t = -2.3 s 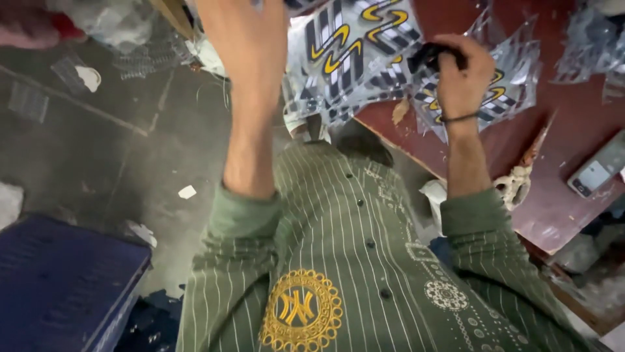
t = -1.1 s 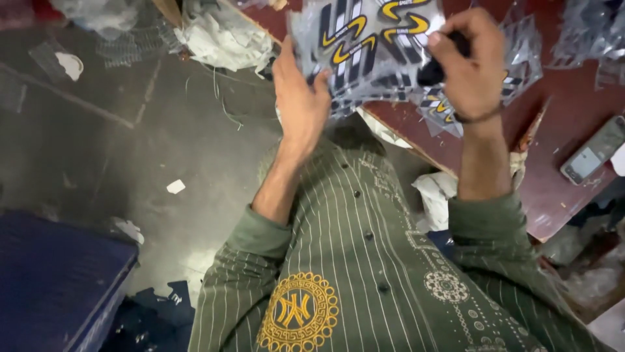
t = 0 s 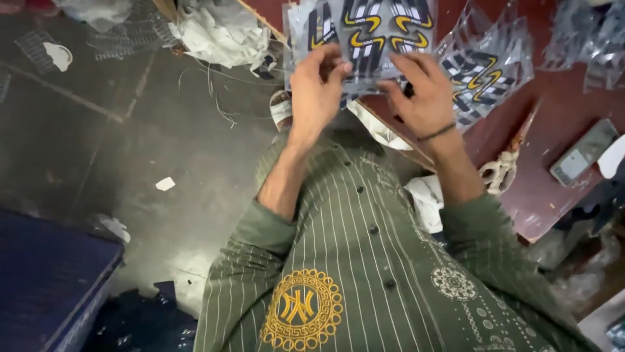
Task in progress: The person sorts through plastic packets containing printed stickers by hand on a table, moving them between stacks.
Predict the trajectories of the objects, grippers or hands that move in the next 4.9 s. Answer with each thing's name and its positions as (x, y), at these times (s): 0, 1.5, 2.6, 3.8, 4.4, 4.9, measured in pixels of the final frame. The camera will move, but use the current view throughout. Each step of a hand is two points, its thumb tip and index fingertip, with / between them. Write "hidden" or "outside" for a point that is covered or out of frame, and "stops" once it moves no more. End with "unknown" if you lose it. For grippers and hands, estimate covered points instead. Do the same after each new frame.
small black cloth: (407, 88) (388, 70) (474, 84) (389, 99) (516, 113) (449, 140)
clear striped sticker packet: (386, 34) (374, 33) (479, 47) (475, 38) (475, 38) hidden
clear striped sticker packet: hidden hidden (370, 43) (367, 50) (586, 45) hidden
clear striped sticker packet: hidden hidden hidden hidden (364, 63) (377, 27)
left hand: (342, 69)/(336, 52) (348, 71)/(348, 56) (324, 69)/(321, 62) (321, 59)/(323, 73) (335, 53)/(334, 72) (360, 40)/(356, 34)
right hand: (388, 79)/(398, 58) (362, 76)/(363, 53) (465, 62)/(481, 47) (373, 90)/(383, 58) (533, 63)/(538, 45) (432, 117)/(439, 110)

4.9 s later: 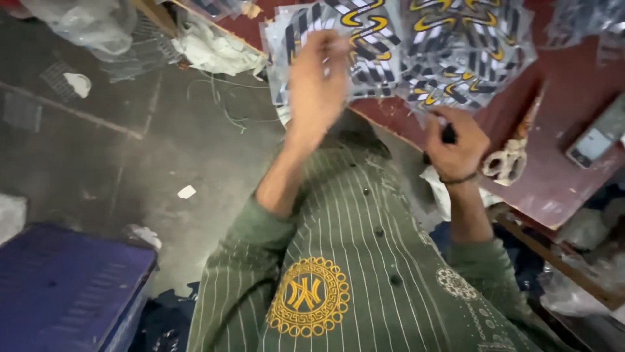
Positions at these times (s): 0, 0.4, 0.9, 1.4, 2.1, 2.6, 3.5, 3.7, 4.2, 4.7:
small black cloth: (448, 133) (460, 87) (472, 39) (393, 87) hidden hidden (486, 107) (509, 102) (450, 126) (396, 117)
clear striped sticker packet: (359, 29) (340, 35) (467, 10) hidden hidden hidden hidden hidden hidden hidden
clear striped sticker packet: hidden hidden (341, 51) (337, 47) (458, 36) (453, 41) hidden hidden hidden hidden
clear striped sticker packet: hidden hidden hidden hidden (336, 54) (330, 57) (414, 52) (459, 46) (445, 51) (445, 51)
left hand: (343, 44)/(339, 38) (294, 86)/(285, 67) (305, 75)/(284, 63) (355, 52)/(347, 45) (333, 92)/(329, 61) (361, 96)/(363, 71) (442, 85)/(459, 60) (397, 86)/(403, 64) (378, 85)/(383, 71) (368, 61)/(367, 55)
right hand: (429, 111)/(436, 103) (341, 83)/(332, 58) outside (378, 81)/(391, 55) (470, 65)/(480, 52) (394, 90)/(387, 74) (518, 42)/(486, 43) (518, 58)/(531, 54) (447, 91)/(458, 85) (385, 98)/(391, 84)

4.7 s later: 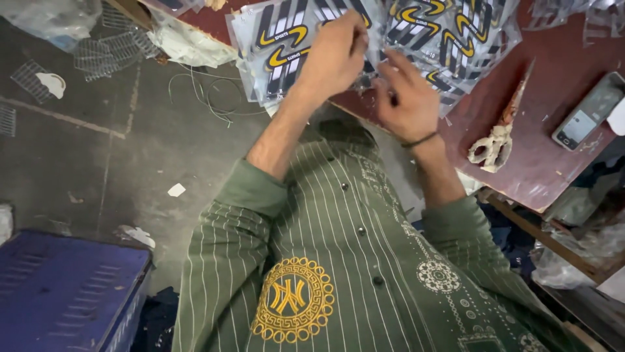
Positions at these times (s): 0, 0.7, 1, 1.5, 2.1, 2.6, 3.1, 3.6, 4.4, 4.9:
small black cloth: (393, 98) (381, 93) (455, 105) (481, 89) (406, 83) (392, 97) (385, 91) (511, 91) (378, 85) (376, 74)
clear striped sticker packet: (311, 41) (365, 36) (394, 34) (452, 48) (451, 43) (451, 43) (451, 43) hidden hidden hidden
clear striped sticker packet: hidden hidden (312, 42) (312, 42) (317, 40) (313, 39) (392, 49) (454, 57) (454, 51) (454, 51)
clear striped sticker packet: hidden hidden hidden hidden hidden hidden hidden (322, 39) (308, 42) (312, 43)
right hand: (381, 78)/(386, 63) (365, 84)/(371, 62) (472, 54)/(462, 55) (479, 62)/(489, 55) (390, 72)/(399, 52) (384, 81)/(386, 61) (367, 83)/(372, 58) (491, 71)/(514, 60) (359, 61)/(375, 41) (360, 59)/(377, 35)

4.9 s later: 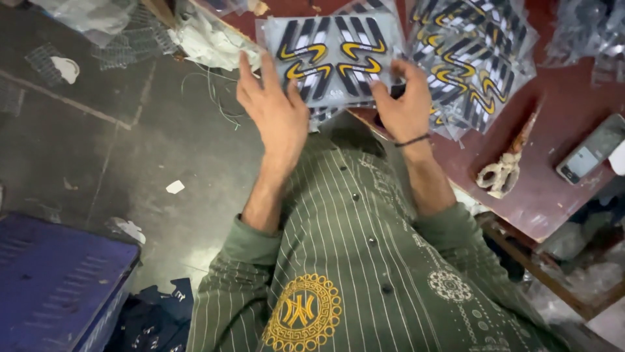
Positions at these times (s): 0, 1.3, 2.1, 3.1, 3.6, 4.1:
small black cloth: (393, 96) (520, 141) (383, 134) (394, 104) (409, 125) (575, 141)
clear striped sticker packet: (334, 61) (504, 61) (486, 57) (486, 57) (486, 57) hidden
clear striped sticker packet: hidden (334, 59) (334, 57) (333, 58) (343, 58) (568, 49)
left hand: (292, 81)/(264, 50) (292, 88)/(270, 61) (339, 100)/(335, 62) (347, 100)/(336, 65) (343, 104)/(318, 57) (303, 93)/(291, 71)
right hand: (379, 80)/(397, 59) (548, 98)/(556, 96) (384, 106)/(393, 85) (384, 63)/(387, 62) (400, 74)/(407, 72) (615, 101)/(620, 96)

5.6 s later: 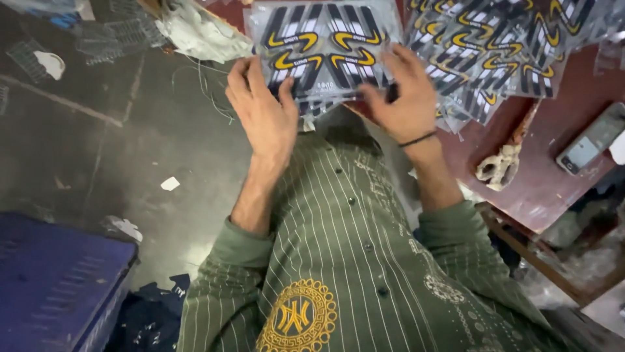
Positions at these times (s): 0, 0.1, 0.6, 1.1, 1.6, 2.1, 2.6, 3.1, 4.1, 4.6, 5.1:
small black cloth: (391, 93) (374, 93) (340, 104) (362, 120) (500, 74) (378, 104) (451, 97) (537, 89) (406, 97) (363, 100) (455, 87)
clear striped sticker packet: (324, 51) (325, 50) (334, 47) (335, 50) (499, 34) hidden hidden hidden hidden hidden hidden
clear striped sticker packet: hidden hidden hidden hidden (324, 53) (341, 42) hidden hidden hidden hidden hidden
clear striped sticker packet: hidden hidden hidden hidden hidden hidden (325, 67) (528, 26) hidden hidden hidden
clear striped sticker packet: hidden hidden hidden hidden hidden hidden hidden (330, 57) (338, 51) (371, 45) (488, 33)
clear striped sticker packet: hidden hidden hidden hidden hidden hidden hidden hidden hidden (319, 58) (349, 54)
left hand: (287, 83)/(258, 56) (285, 81)/(257, 56) (277, 75)/(292, 65) (281, 78)/(292, 79) (272, 81)/(280, 83) (294, 85)/(286, 93) (296, 91)/(292, 93) (285, 81)/(259, 57) (288, 77)/(283, 66) (293, 81)/(282, 66) (295, 85)/(296, 72)
right hand: (367, 82)/(389, 53) (352, 88)/(371, 51) (317, 107)/(326, 63) (349, 63)/(350, 62) (576, 23)/(560, 21) (354, 96)/(368, 66) unknown

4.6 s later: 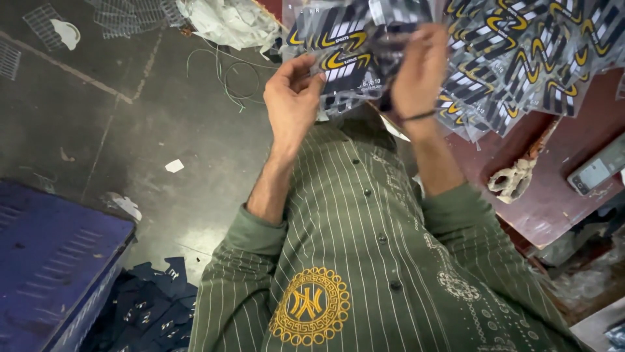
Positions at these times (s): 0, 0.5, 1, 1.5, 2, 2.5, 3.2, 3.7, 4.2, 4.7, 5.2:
small black cloth: (386, 101) (481, 96) (376, 98) hidden hidden (588, 123) (409, 154) (421, 153) (442, 97) (462, 86) (417, 123)
clear striped sticker packet: (400, 47) (521, 46) (524, 45) (524, 45) hidden hidden hidden hidden hidden hidden hidden
clear striped sticker packet: (350, 54) (379, 53) (378, 50) (622, 47) hidden hidden hidden hidden hidden hidden hidden
clear striped sticker packet: hidden hidden hidden hidden hidden (375, 50) (568, 44) hidden hidden hidden hidden
clear striped sticker packet: hidden hidden hidden hidden hidden hidden (392, 55) (392, 55) (383, 58) (413, 91) (467, 119)
left hand: (321, 75)/(311, 58) (321, 79)/(324, 66) (333, 85)/(319, 65) (327, 77)/(321, 66) (323, 61)/(332, 57) (335, 66)/(318, 53) (497, 51)/outside (311, 62)/(279, 26) (304, 74)/(295, 64) (354, 110)/(352, 94) (400, 125)/(389, 124)
right hand: (425, 36)/(420, 37) (466, 78)/(475, 63) (351, 101)/(353, 75) (582, 69)/(597, 47) (397, 77)/(394, 61) (601, 52)/(624, 44) (391, 146)/(403, 147) (418, 148)/(423, 143) (442, 102)/(454, 70) (464, 85)/(473, 75) (415, 147)/(425, 121)

